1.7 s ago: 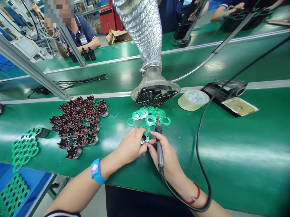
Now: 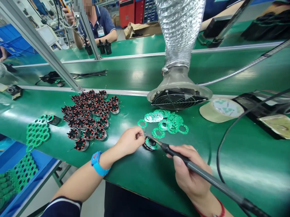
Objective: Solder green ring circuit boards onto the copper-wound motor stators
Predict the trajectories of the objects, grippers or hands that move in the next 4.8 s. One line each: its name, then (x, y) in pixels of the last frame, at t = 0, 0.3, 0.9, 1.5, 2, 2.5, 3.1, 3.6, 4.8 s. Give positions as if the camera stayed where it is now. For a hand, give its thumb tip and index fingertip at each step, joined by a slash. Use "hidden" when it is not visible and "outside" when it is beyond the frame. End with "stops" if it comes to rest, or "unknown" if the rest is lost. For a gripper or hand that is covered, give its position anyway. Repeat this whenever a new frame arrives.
soldering iron: (193, 166) (193, 168) (167, 154) (165, 152) (162, 151) (165, 149) (167, 159) (191, 164) (173, 151)
left hand: (141, 138)/(142, 140) (141, 138)/(142, 141) (141, 138)/(142, 140) (148, 152)/(151, 135) (147, 151)/(150, 137) (147, 139)/(145, 139) (147, 139)/(147, 141) (143, 138)/(144, 141) (145, 147)/(146, 147)
right hand: (172, 156)/(169, 148) (175, 159)/(171, 154) (157, 149)/(152, 133) (152, 149)/(150, 136) (148, 148)/(152, 138) (150, 147)/(156, 135) (157, 148)/(153, 139) (178, 159)/(173, 152) (158, 147)/(161, 132)

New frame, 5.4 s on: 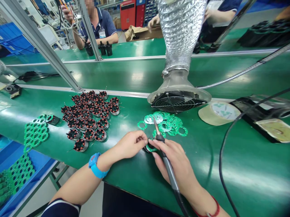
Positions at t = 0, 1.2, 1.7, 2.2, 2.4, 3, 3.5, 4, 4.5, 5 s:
soldering iron: (167, 163) (192, 165) (169, 154) (171, 157) (170, 157) (171, 153) (170, 153) (201, 160) (210, 151) (207, 157)
copper-wound motor stator: (150, 147) (150, 146) (149, 146) (152, 146) (154, 147) (161, 143) (161, 143) (180, 152) (164, 71) (128, 85)
green ring circuit board: (151, 146) (151, 144) (150, 144) (153, 144) (155, 145) (164, 142) (163, 142) (182, 149) (165, 68) (127, 83)
left hand: (147, 142)/(147, 145) (141, 141)/(142, 143) (143, 142)/(145, 138) (154, 151)/(152, 136) (154, 150)/(154, 138) (152, 148)/(153, 135) (154, 150)/(159, 134) (157, 156)/(160, 134) (139, 87)/(134, 80) (121, 95)/(118, 96)
right hand: (155, 152)/(151, 141) (182, 160)/(172, 150) (155, 148)/(157, 135) (159, 146)/(161, 137) (158, 147)/(161, 137) (156, 145)/(163, 134) (157, 145)/(160, 134) (182, 147)/(186, 134) (196, 147)/(200, 134) (190, 155)/(194, 141)

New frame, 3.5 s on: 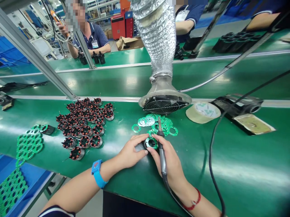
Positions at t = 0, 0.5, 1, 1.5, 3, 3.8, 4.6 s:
soldering iron: (162, 153) (188, 157) (194, 148) (192, 154) (163, 153) (195, 171) (196, 174)
copper-wound motor stator: (150, 143) (165, 150) (148, 80) (116, 94) stops
green ring circuit board: (151, 142) (166, 147) (148, 77) (115, 92) stops
copper-wound motor stator: hidden hidden hidden (108, 103) (139, 142) (143, 141) (142, 142)
green ring circuit board: hidden hidden hidden hidden (152, 143) (159, 144) (159, 144)
left hand: (148, 152)/(151, 136) (152, 157)/(153, 135) (131, 92)/(126, 87) (115, 101)/(112, 102) (138, 150)/(143, 139) (141, 147)/(149, 136) (141, 146)/(149, 135)
right hand: (150, 147)/(152, 136) (171, 146)/(173, 134) (183, 145)/(185, 133) (178, 153)/(179, 140) (159, 149)/(151, 141) (177, 160)/(172, 157) (178, 163)/(175, 158)

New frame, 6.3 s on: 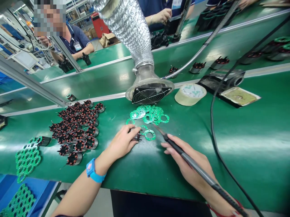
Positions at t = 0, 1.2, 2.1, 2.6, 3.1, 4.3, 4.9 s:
soldering iron: (185, 157) (156, 153) (151, 142) (151, 145) (162, 146) (152, 142) (154, 150)
copper-wound motor stator: (135, 136) (140, 146) (140, 142) (140, 141) (145, 144) (140, 143) (138, 142)
green ring circuit board: (150, 135) (149, 149) (145, 139) (144, 141) (148, 141) (143, 139) (141, 139)
left hand: (136, 141)/(142, 129) (142, 149)/(144, 142) (135, 145)/(141, 136) (137, 146)/(143, 136) (148, 148)/(151, 137) (134, 147)/(135, 145) (138, 140)/(136, 141)
right hand: (169, 147)/(166, 137) (145, 153)/(146, 139) (143, 142)/(140, 131) (142, 146)/(140, 134) (151, 145)/(152, 132) (146, 145)/(141, 133) (146, 146)/(139, 137)

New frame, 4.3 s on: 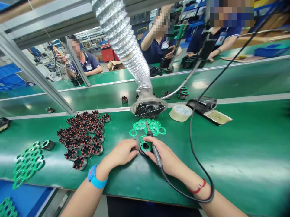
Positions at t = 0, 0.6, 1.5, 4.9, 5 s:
soldering iron: (154, 148) (156, 152) (172, 153) hidden (170, 152)
left hand: (138, 153)/(139, 150) (141, 146)/(140, 147) (137, 145)/(137, 147) (126, 136)/(126, 134) (139, 152)/(135, 149)
right hand: (148, 150)/(144, 139) (149, 150)/(144, 141) (161, 151)/(157, 145) unknown

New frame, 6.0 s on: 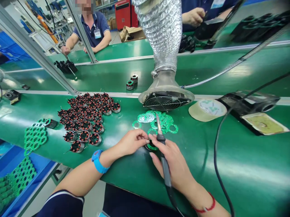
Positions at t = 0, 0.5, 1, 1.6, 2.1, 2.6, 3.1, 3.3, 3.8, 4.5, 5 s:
soldering iron: (164, 157) (164, 154) (170, 157) (192, 165) (191, 165) (163, 152) (167, 152) (163, 152) (164, 161) (184, 167) (188, 163)
left hand: (149, 141)/(148, 142) (151, 140)/(146, 141) (149, 140)/(145, 141) (148, 140)/(144, 141) (147, 139)/(145, 141) (146, 136)/(144, 138) (142, 143)/(144, 145) (147, 144)/(147, 146) (146, 142)/(145, 145) (143, 142)/(142, 146) (143, 142)/(143, 146)
right hand: (154, 151)/(151, 139) (155, 150)/(150, 137) (160, 149)/(156, 137) (179, 161)/(172, 151) (176, 159)/(172, 150) (153, 149)/(149, 135) (152, 150)/(157, 135) (150, 152)/(152, 137) (155, 153)/(150, 141) (174, 161)/(167, 152) (174, 156)/(171, 144)

